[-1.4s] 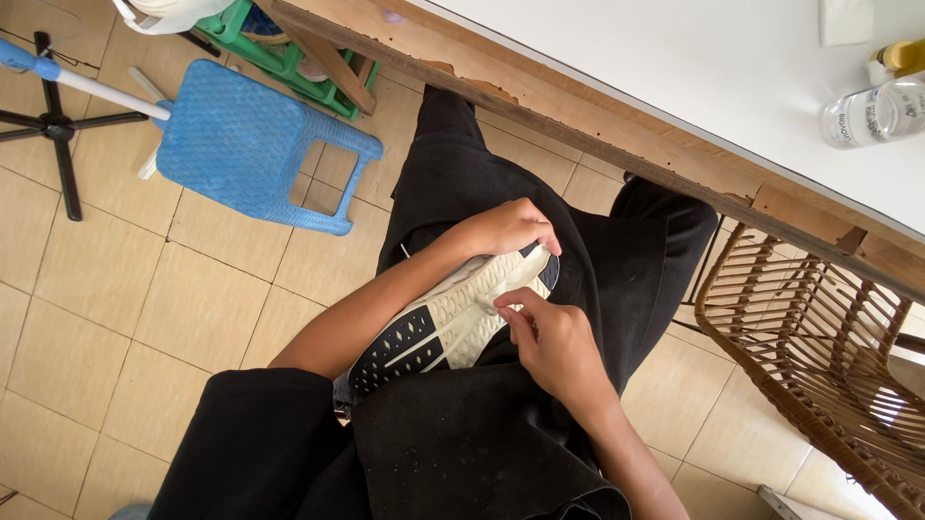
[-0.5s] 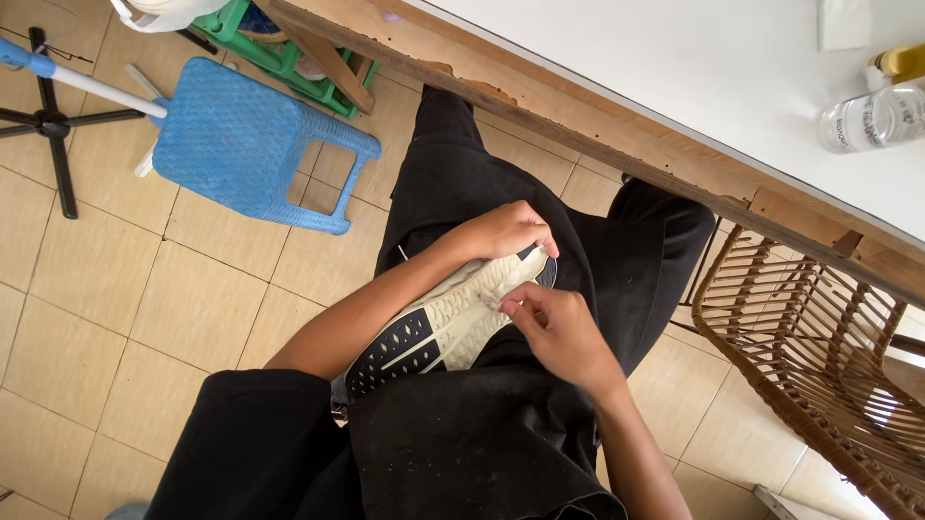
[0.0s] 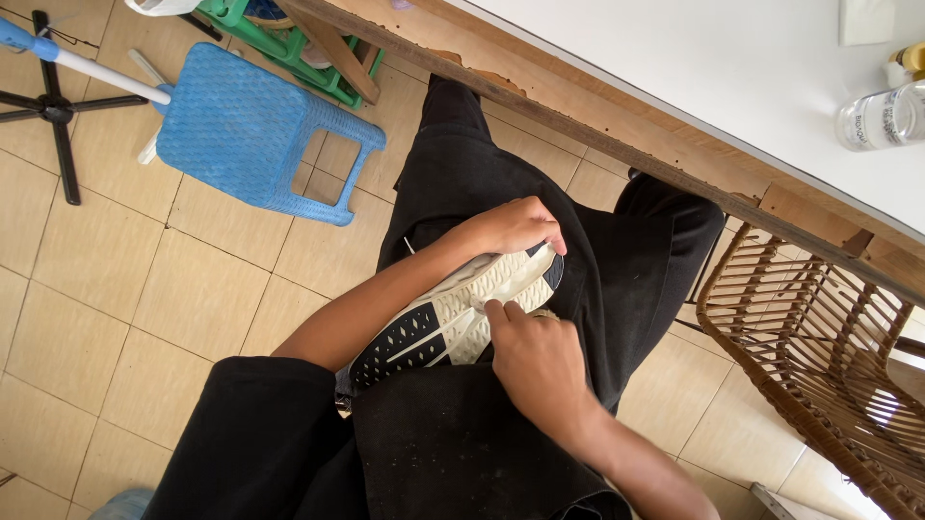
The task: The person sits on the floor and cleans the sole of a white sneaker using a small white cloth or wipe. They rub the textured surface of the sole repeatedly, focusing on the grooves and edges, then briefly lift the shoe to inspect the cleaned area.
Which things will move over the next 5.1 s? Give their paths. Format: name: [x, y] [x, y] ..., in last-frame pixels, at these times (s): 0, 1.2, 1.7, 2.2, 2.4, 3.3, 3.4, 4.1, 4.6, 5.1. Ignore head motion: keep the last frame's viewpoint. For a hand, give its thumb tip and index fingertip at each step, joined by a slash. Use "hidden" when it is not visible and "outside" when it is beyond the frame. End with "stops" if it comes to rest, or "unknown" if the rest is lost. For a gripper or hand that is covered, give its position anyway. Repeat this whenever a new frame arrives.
small white wipe: [480, 305] [482, 303] [482, 299] [501, 282] [487, 287] [503, 289] [491, 292] [484, 297] [507, 276] [483, 287]
right hand: [508, 335]/[500, 334] [494, 315]/[494, 325] [498, 314]/[502, 322] [516, 297]/[510, 303] [504, 301]/[498, 309] [516, 304]/[516, 307] [504, 309]/[506, 313] [497, 309]/[499, 317] [520, 294]/[521, 295] [502, 302]/[506, 309]

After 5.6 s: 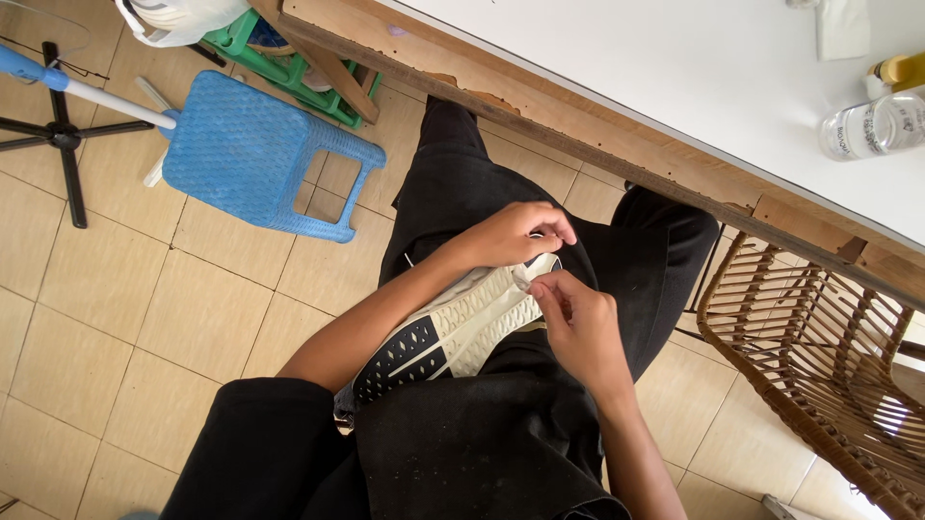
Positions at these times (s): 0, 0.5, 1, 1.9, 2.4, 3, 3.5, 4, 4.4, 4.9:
small white wipe: [522, 279] [555, 279] [555, 280] [566, 258] [559, 264] [560, 273] [535, 305] [475, 308] stops
left hand: [559, 253]/[575, 250] [553, 300]/[557, 281] [554, 302]/[560, 283] [560, 286]/[567, 261] [551, 286]/[557, 268] [553, 296]/[558, 277] [570, 252]/[565, 276] [543, 283]/[562, 275] stops
right hand: [536, 294]/[533, 302] [569, 296]/[553, 301] [563, 297]/[561, 291] [575, 282]/[569, 276] [571, 284]/[565, 283] [540, 291]/[560, 271] [535, 314]/[535, 313] [497, 318]/[487, 319] [501, 323]/[479, 320] [502, 322]/[478, 314]

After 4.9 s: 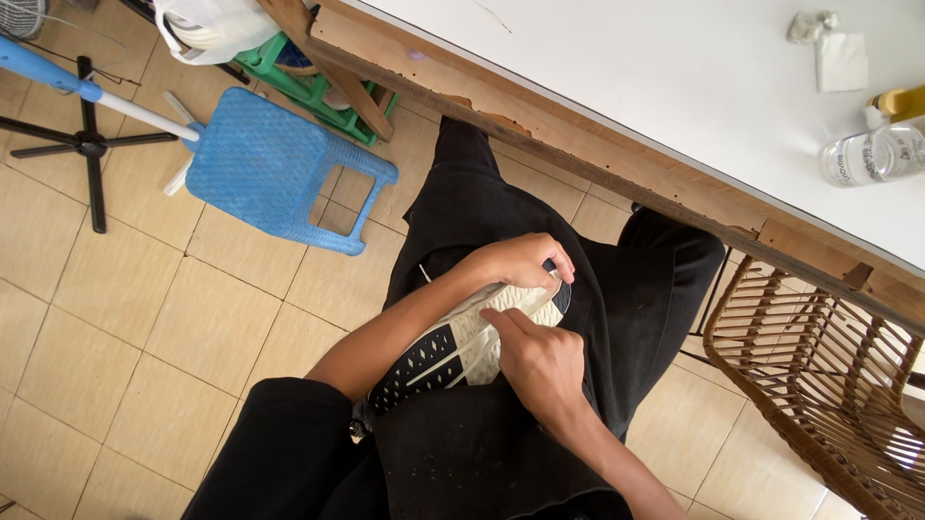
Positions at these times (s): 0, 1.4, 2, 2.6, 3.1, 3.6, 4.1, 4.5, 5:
small white wipe: [484, 316] [507, 315] [513, 320] [491, 315] [490, 319] [507, 318] [487, 314] [497, 317] [509, 311]
right hand: [514, 334]/[491, 325] [522, 327]/[506, 324] [532, 329]/[523, 328] [512, 324]/[494, 323] [511, 327]/[497, 329] [521, 326]/[511, 324] [510, 323]/[497, 325] [513, 327]/[504, 327] [530, 319]/[521, 321]

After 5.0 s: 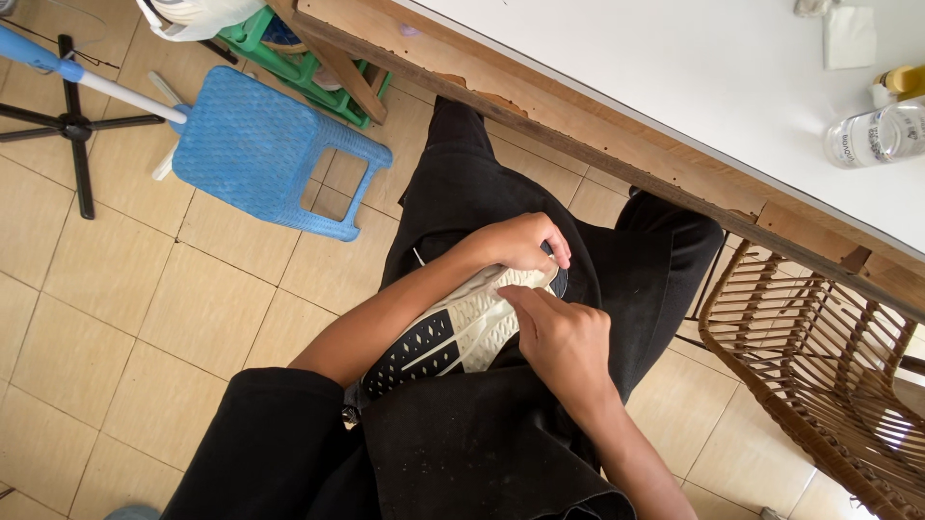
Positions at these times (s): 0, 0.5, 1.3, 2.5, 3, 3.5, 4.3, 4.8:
small white wipe: [500, 295] [487, 308] [483, 314] [502, 300] [490, 309] [512, 298] [517, 306] [488, 316]
right hand: [521, 303]/[512, 305] [515, 328]/[498, 324] [498, 316]/[489, 317] [512, 308]/[507, 306] [503, 315]/[491, 313] [523, 309]/[512, 308] [531, 317]/[518, 314] [505, 327]/[496, 323]

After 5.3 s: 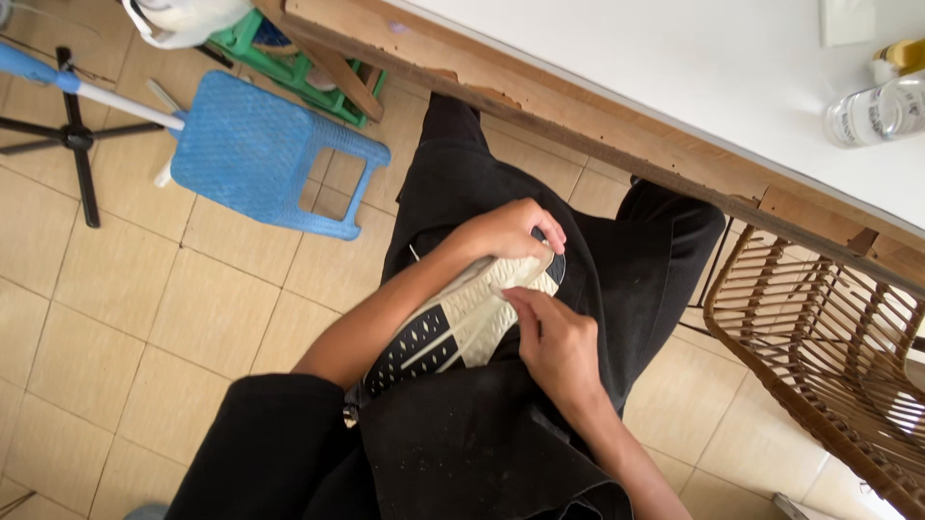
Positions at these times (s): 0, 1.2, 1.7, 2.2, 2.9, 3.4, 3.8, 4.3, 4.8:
small white wipe: [504, 296] [486, 308] [446, 357] [491, 310] [517, 302] [491, 302] [475, 302] [480, 304] [478, 315]
right hand: [516, 305]/[504, 303] [508, 324]/[492, 321] [463, 358]/[459, 362] [500, 319]/[490, 316] [531, 318]/[522, 313] [509, 314]/[494, 310] [493, 312]/[478, 311] [501, 313]/[484, 315] [493, 322]/[487, 325]

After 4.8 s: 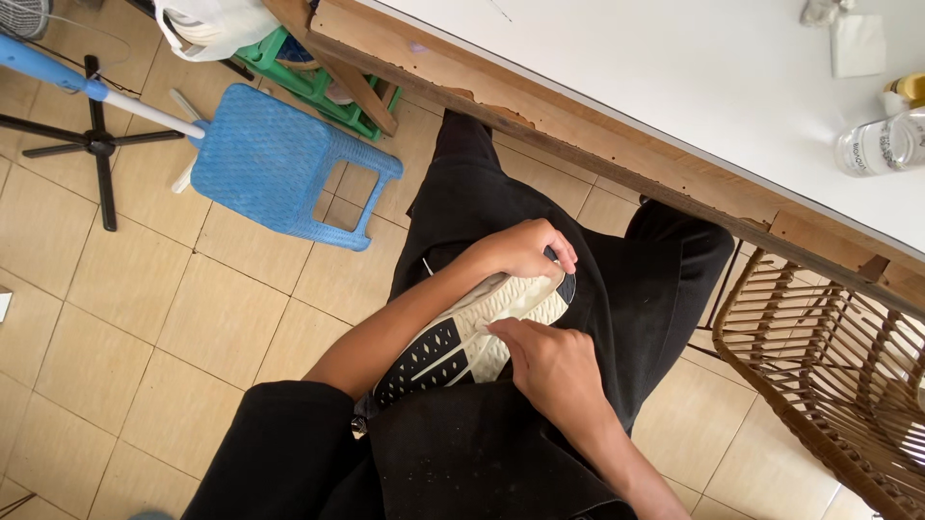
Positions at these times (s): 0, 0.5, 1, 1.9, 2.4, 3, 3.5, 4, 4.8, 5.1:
small white wipe: [488, 329] [485, 323] [488, 329] [522, 306] [487, 330] [492, 320] [497, 342] [490, 330] [496, 326] [493, 333]
right hand: [504, 337]/[497, 339] [502, 333]/[490, 336] [511, 336]/[499, 344] [542, 318]/[530, 318] [512, 340]/[501, 343] [502, 329]/[490, 330] [518, 350]/[504, 349] [504, 338]/[495, 341] [506, 339]/[498, 336] [503, 338]/[502, 343]

